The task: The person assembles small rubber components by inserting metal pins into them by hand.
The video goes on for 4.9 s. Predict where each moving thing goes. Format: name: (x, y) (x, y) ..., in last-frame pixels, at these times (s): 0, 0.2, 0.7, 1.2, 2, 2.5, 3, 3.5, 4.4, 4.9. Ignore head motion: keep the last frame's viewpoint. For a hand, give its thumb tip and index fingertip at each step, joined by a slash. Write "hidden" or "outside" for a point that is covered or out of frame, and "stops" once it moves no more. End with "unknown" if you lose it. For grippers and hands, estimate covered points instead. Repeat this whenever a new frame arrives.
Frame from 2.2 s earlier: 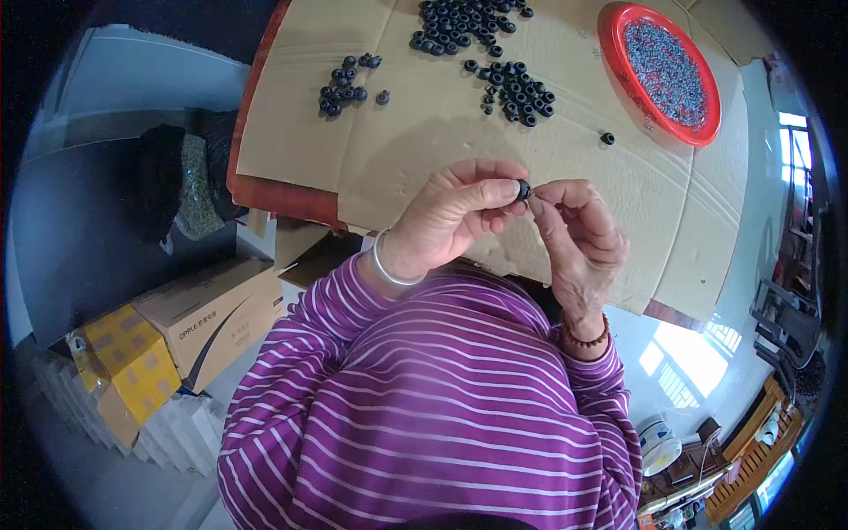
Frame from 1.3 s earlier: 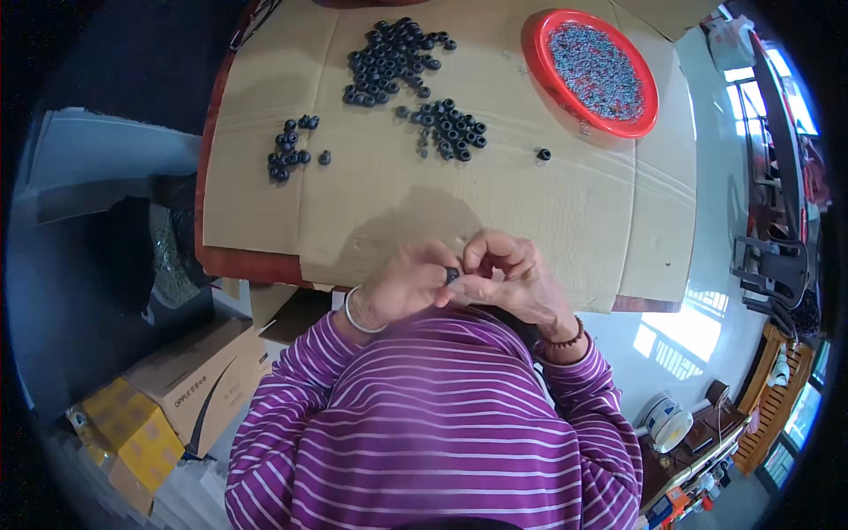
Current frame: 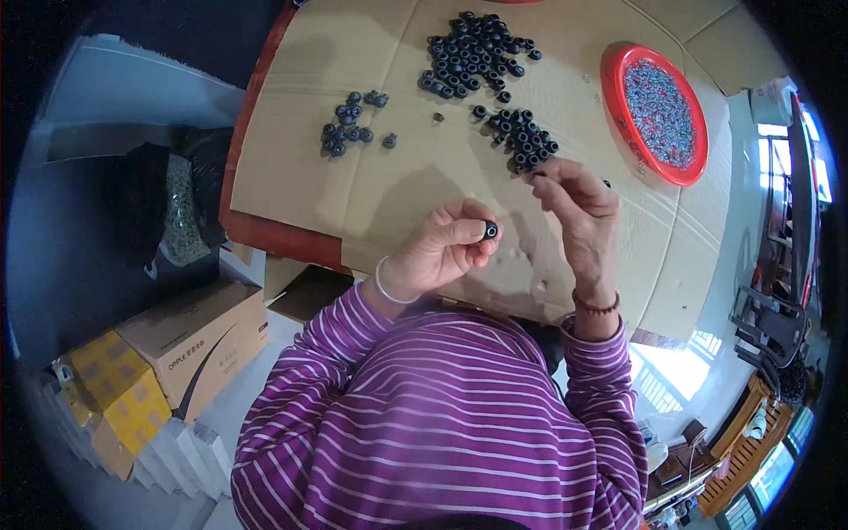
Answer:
black round rubber cap: (490, 231) (510, 235) (535, 264) (538, 265) (542, 268) (547, 274) (551, 276) (553, 276) (550, 291) (549, 292)
small metal spring: (492, 232) (511, 237) (536, 266) (539, 267) (544, 270) (549, 276) (557, 280) hidden hidden hidden
small black plunger pin: (538, 176) (566, 227) (590, 272) (589, 270) (589, 292) (591, 298) (577, 294) (573, 296) (567, 310) (570, 313)
left hand: (477, 226)/(489, 216) (492, 230)/(506, 219) (522, 253)/(531, 250) (522, 258)/(535, 248) (526, 259)/(536, 250) (528, 264)/(543, 256) (531, 270)/(546, 255) (532, 274)/(545, 255) (540, 296)/(549, 275) (540, 304)/(534, 280)
right hand: (541, 185)/(538, 173) (569, 232)/(564, 212) (588, 270)/(588, 244) (587, 265)/(583, 248) (581, 296)/(586, 272) (587, 297)/(590, 278) (563, 295)/(578, 285) (557, 292)/(582, 283) (559, 298)/(575, 295) (557, 305)/(576, 301)

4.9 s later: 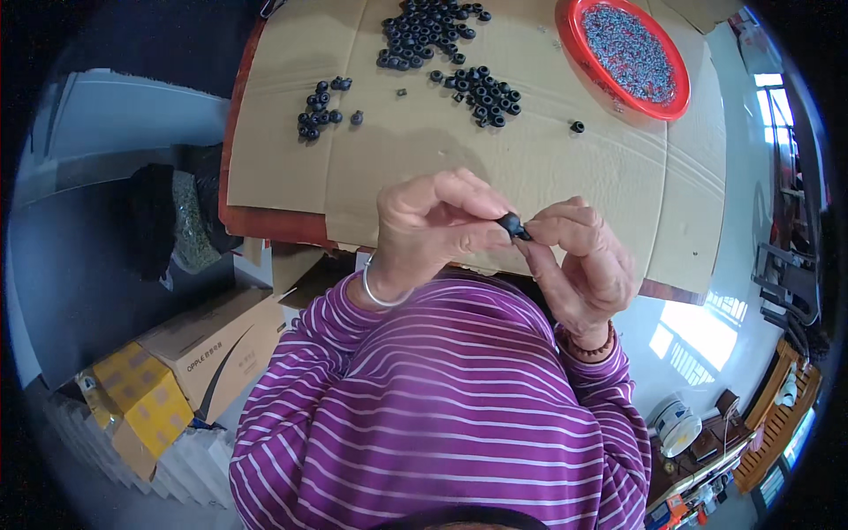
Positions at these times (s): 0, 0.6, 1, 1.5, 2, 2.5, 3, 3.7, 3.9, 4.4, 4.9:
black round rubber cap: (510, 224) (515, 218) (511, 220) (504, 238) (531, 229) (529, 215) (527, 219) (519, 204) (515, 209) (518, 203) (525, 206)
small black plunger pin: (525, 235) (527, 229) (521, 231) (511, 251) (537, 240) (541, 222) (540, 227) (534, 212) (528, 216) (530, 210) (537, 211)
left hand: (504, 239)/(491, 213) (497, 216)/(500, 199) (497, 225)/(498, 210) (499, 245)/(512, 180) (514, 218)/(522, 201) (512, 211)/(517, 194) (510, 220)/(512, 207) (503, 210)/(504, 195) (498, 215)/(499, 200) (501, 207)/(505, 191) (507, 210)/(511, 194)
right hand: (527, 241)/(540, 228) (534, 237)/(546, 231) (523, 237)/(534, 232) (514, 264)/(513, 226) (532, 254)/(527, 219) (536, 237)/(553, 220) (536, 243)/(553, 225) (530, 224)/(547, 214) (528, 230)/(541, 220) (529, 220)/(540, 208) (530, 222)/(544, 212)

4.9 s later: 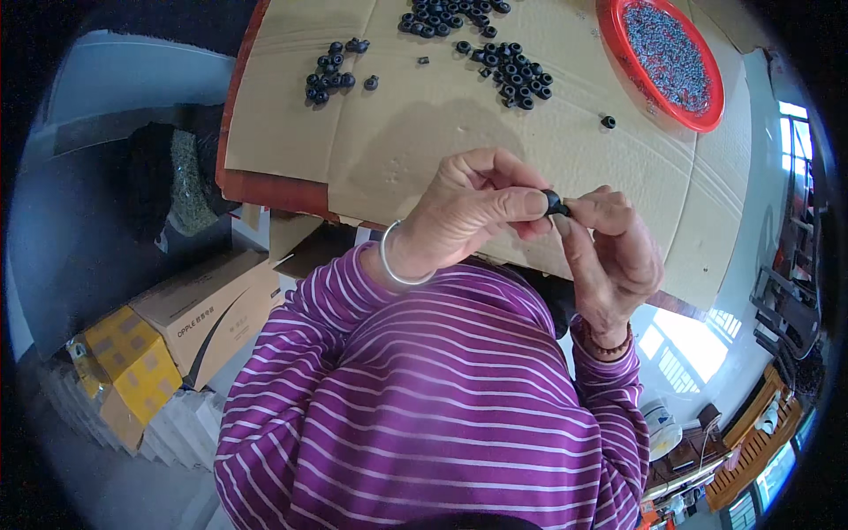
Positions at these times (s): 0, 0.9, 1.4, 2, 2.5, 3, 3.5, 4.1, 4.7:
black round rubber cap: (551, 201) (540, 199) (507, 304) (491, 236) hidden hidden hidden hidden hidden
bunch of assembled black parts: (333, 72) (333, 72) (333, 72) (333, 72) (355, 63) (352, 79) (292, 164) hidden hidden
left hand: (531, 202)/(537, 186) (519, 201)/(525, 181) (492, 318)/(533, 243) (480, 232)/(488, 200) (364, 66)/(356, 52) (373, 71)/(364, 61) (312, 145)/(308, 142) (279, 207)/(274, 203) (364, 135)/(349, 103)
right hand: (554, 219)/(573, 212) (550, 219)/(560, 208) (514, 322)/(514, 291) (498, 257)/(493, 234) (577, 190)/(577, 177) (559, 186)/(553, 179) (511, 179)/(508, 173) (502, 180)/(498, 175) (502, 187)/(499, 180)

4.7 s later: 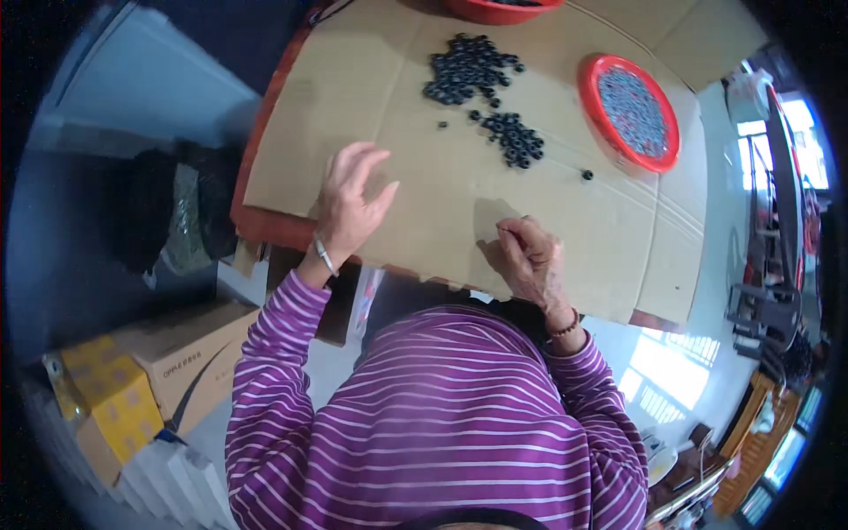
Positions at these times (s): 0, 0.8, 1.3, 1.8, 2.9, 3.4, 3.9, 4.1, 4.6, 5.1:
cluster of black rubber caps: (514, 139) (501, 138) (497, 140) (485, 144) stops
black round rubber cap: (587, 175) (587, 175) (587, 175) (587, 175) hidden (529, 185) (527, 193) (525, 190) (524, 193) (532, 197)
small metal spring: hidden hidden hidden hidden hidden hidden hidden hidden (566, 190) (580, 200)
left hand: (391, 186)/(383, 155) (492, 184)/(507, 160) (488, 196)/(503, 170) (512, 205)/(524, 185) (560, 193)/(565, 182) (515, 186)/(522, 173) (513, 197)/(522, 181) (509, 196)/(520, 177) (510, 196)/(519, 180) (515, 199)/(525, 183)
right hand: (507, 235)/(504, 229) (598, 208)/(603, 190) (606, 178)/(614, 160) (596, 181)/(601, 162) (582, 199)/(587, 187) (571, 190)/(576, 174) (575, 179)/(577, 172) (571, 188)/(573, 183) (568, 197)/(569, 191) (582, 211)/(582, 198)

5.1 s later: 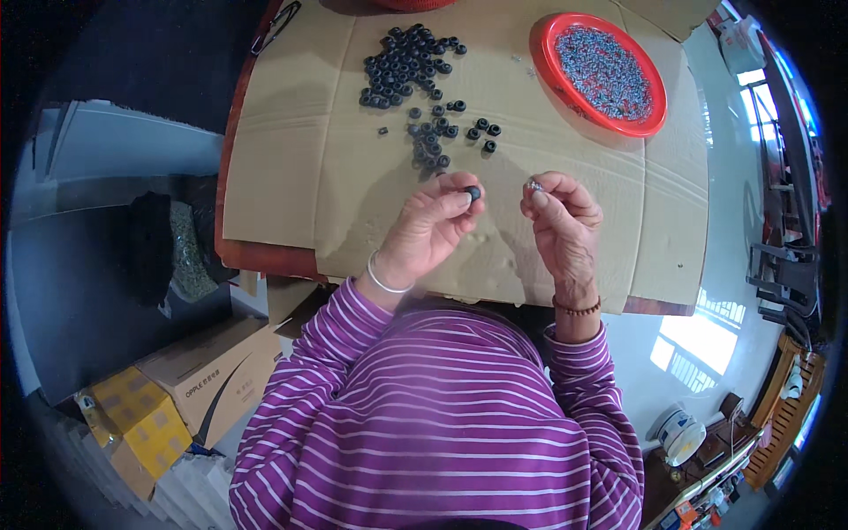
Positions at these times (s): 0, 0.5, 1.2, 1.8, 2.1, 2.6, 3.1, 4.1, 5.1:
black round rubber cap: (472, 193) (477, 194) (478, 212) (481, 211) (474, 210) (471, 217) (492, 232) (435, 270) (456, 230)
small metal spring: (534, 185) (522, 176) (511, 186) (502, 194) (502, 194) (513, 220) (500, 243) (433, 270) (454, 231)
left hand: (458, 198)/(467, 177) (464, 201)/(475, 181) (468, 215)/(475, 200) (471, 216)/(479, 201) (465, 215)/(470, 198) (459, 217)/(467, 201) (474, 229)/(486, 208) (427, 274)/(432, 260) (439, 228)/(448, 212)
right hand: (539, 197)/(538, 182) (526, 185)/(527, 175) (550, 185)/(549, 174) (556, 211)/(562, 191) (516, 207)/(521, 189) (524, 231)/(524, 221) (513, 255)/(515, 242) (462, 224)/(462, 205) (508, 232)/(501, 212)

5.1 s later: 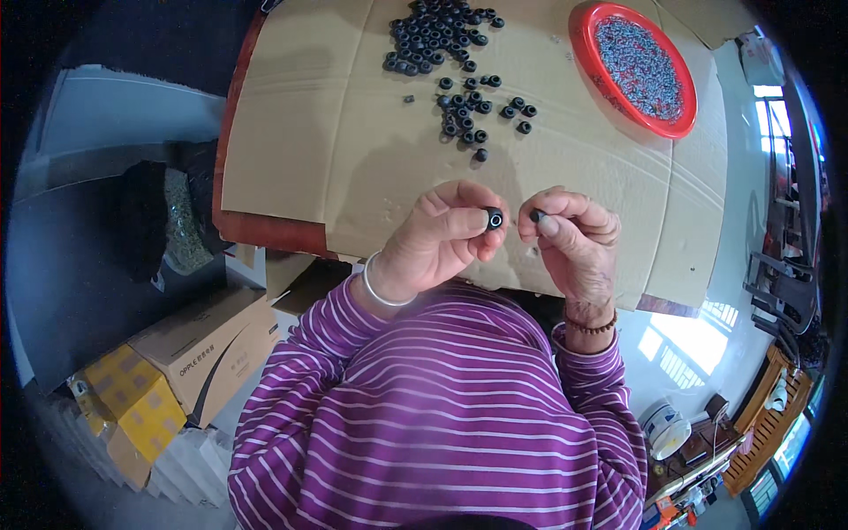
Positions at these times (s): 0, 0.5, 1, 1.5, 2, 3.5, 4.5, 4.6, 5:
black round rubber cap: (493, 217) (524, 239) (534, 254) (534, 249) (533, 245) (533, 245) (537, 253) stops
small metal spring: (496, 220) (529, 243) (539, 260) (538, 255) (537, 250) hidden hidden hidden hidden
small black plunger pin: (537, 216) (557, 238) (580, 251) (560, 261) (568, 250) (544, 257) (548, 263) (548, 263) (541, 264)
left hand: (475, 213)/(488, 198) (508, 236)/(522, 220) (518, 249)/(531, 235) (514, 246)/(529, 231) (515, 242)/(531, 230) (511, 247)/(527, 226) (521, 251)/(534, 233) stops
right hand: (547, 225)/(541, 203) (562, 247)/(562, 227) (583, 259)/(577, 242) (563, 270)/(571, 259) (566, 261)/(577, 246) (541, 263)/(559, 251) (543, 270)/(561, 261) (542, 269)/(560, 260) (534, 275)/(553, 264)

